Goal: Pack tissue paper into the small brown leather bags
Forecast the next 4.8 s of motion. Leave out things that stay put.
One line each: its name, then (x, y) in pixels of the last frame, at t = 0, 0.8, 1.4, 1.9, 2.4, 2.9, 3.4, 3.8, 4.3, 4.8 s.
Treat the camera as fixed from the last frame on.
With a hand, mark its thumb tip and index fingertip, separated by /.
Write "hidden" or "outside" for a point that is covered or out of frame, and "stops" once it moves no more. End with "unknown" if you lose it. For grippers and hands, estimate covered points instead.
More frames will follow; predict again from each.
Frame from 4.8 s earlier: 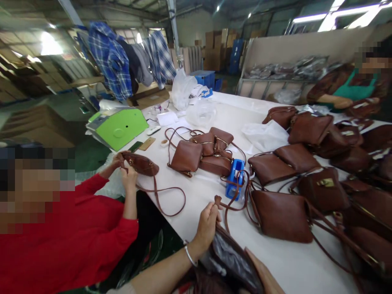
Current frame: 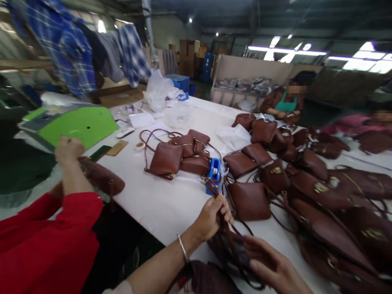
small brown leather bag with strap: (232, 252) (246, 255) (244, 250) (248, 250) (256, 252) (250, 252) (247, 247) (252, 247) (258, 248) (260, 245)
left hand: (223, 198)/(225, 208) (242, 210)/(245, 222) (247, 210)/(251, 212) (247, 220)/(248, 225) (256, 211)/(251, 218) (253, 209)/(251, 219) (250, 201)/(254, 202) (244, 192)/(241, 199) (260, 213)/(257, 221) (254, 198)/(252, 207)
right hand: (248, 261)/(238, 240) (283, 251)/(279, 256) (251, 200)/(249, 199) (245, 201)/(244, 200) (252, 207)/(250, 202) (270, 206)/(262, 207) (249, 195)/(243, 193) (251, 222)/(241, 206) (281, 244)/(273, 237) (263, 239)/(257, 226)

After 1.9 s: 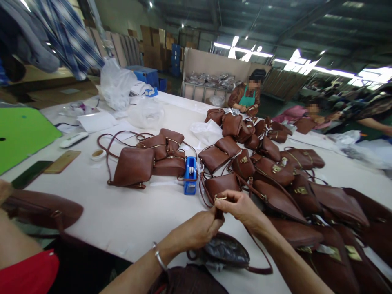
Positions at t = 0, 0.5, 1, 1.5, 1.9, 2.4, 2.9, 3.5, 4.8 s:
small brown leather bag with strap: (223, 252) (230, 253) (225, 253) (222, 248) (226, 247) (232, 246) (233, 243) (228, 243) (227, 245)
left hand: (220, 220)/(222, 223) (227, 210)/(223, 216) (224, 208)/(224, 216) (222, 200)/(226, 198) (215, 192)/(214, 199) (231, 210)/(229, 218) (224, 196)/(224, 204) (226, 199)/(223, 212) (233, 208)/(231, 211)
right hand: (216, 202)/(216, 199) (223, 207)/(221, 201) (238, 201)/(233, 201) (220, 194)/(215, 191) (223, 222)/(214, 205) (250, 235)/(244, 227) (235, 233)/(230, 221) (220, 193)/(216, 187) (230, 212)/(235, 214)

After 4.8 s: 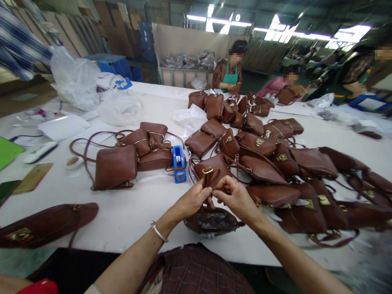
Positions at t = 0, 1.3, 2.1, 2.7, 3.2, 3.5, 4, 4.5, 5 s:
small brown leather bag with strap: (211, 222) (213, 218) (213, 216) (211, 216) (212, 224) (210, 221) (203, 219) (181, 212) (175, 197)
left hand: (214, 188)/(215, 190) (210, 184)/(210, 195) (208, 195)/(206, 207) (194, 184)/(192, 189) (211, 206)/(218, 199) (213, 206)/(216, 197) (206, 198)/(215, 211) (194, 198)/(202, 207) (174, 191)/(185, 200)
right hand: (212, 192)/(218, 192) (208, 182)/(209, 183) (191, 169)/(191, 180) (250, 206)/(248, 204) (211, 202)/(210, 188) (209, 183)/(205, 189) (204, 189)/(200, 193) (200, 159)/(192, 161) (157, 178)/(156, 180)

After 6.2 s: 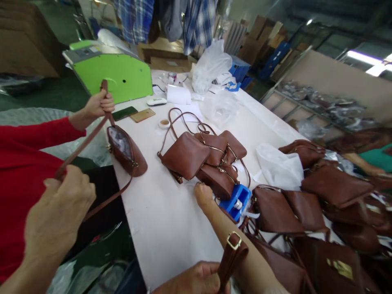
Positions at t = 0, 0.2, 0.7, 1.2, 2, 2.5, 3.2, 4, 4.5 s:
small brown leather bag with strap: (225, 274) (224, 278) outside outside outside outside outside outside outside
white tissue paper strip: (194, 185) (194, 186) outside outside outside outside outside outside outside
left hand: (222, 278)/outside (222, 282)/outside outside outside outside outside outside outside outside
right hand: (199, 190)/(198, 188) (202, 188)/(199, 189) outside outside outside outside outside outside outside

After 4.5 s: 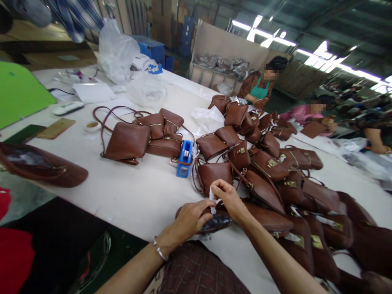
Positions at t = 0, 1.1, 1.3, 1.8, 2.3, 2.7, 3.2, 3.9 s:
small brown leather bag with strap: (211, 220) (211, 224) (215, 227) (214, 239) (208, 232) (205, 229) (208, 226) (215, 219)
white tissue paper strip: (213, 200) (204, 185) (208, 191) (221, 226) (222, 224) (220, 219) (220, 209) (214, 212)
left hand: (209, 215)/(215, 205) (207, 200)/(209, 194) (210, 210)/(215, 203) (214, 238)/(224, 224) (195, 228)/(200, 212) (188, 222)/(193, 216) (191, 222)/(194, 218) (201, 224)/(200, 225)
right hand: (211, 187)/(213, 192) (227, 178)/(225, 178) (239, 206)/(239, 198) (225, 231)/(222, 225) (225, 231)/(222, 232) (222, 227)/(220, 224) (221, 222)/(219, 227) (214, 252)/(212, 219)

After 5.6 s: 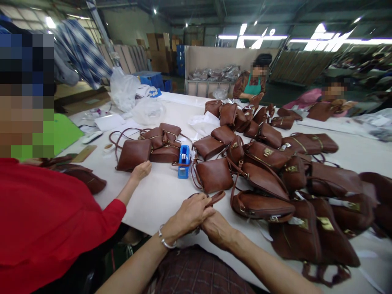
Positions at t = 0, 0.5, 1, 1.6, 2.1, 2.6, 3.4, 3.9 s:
small brown leather bag with strap: (206, 212) (194, 216) (193, 215) (192, 212) (196, 213) (199, 213) (198, 211) (197, 207)
left hand: (214, 209)/(212, 206) (207, 208)/(207, 209) (183, 210)/(188, 209) (198, 219)/(198, 202) (193, 209)/(197, 201) (205, 208)/(206, 201) (204, 208)/(204, 202) (203, 205)/(203, 199)
right hand: (200, 223)/(189, 217) (210, 228)/(201, 225) (206, 206)/(207, 187) (200, 217)/(194, 211) (211, 203)/(206, 196) (211, 198)/(211, 202) (210, 201)/(214, 203) unknown

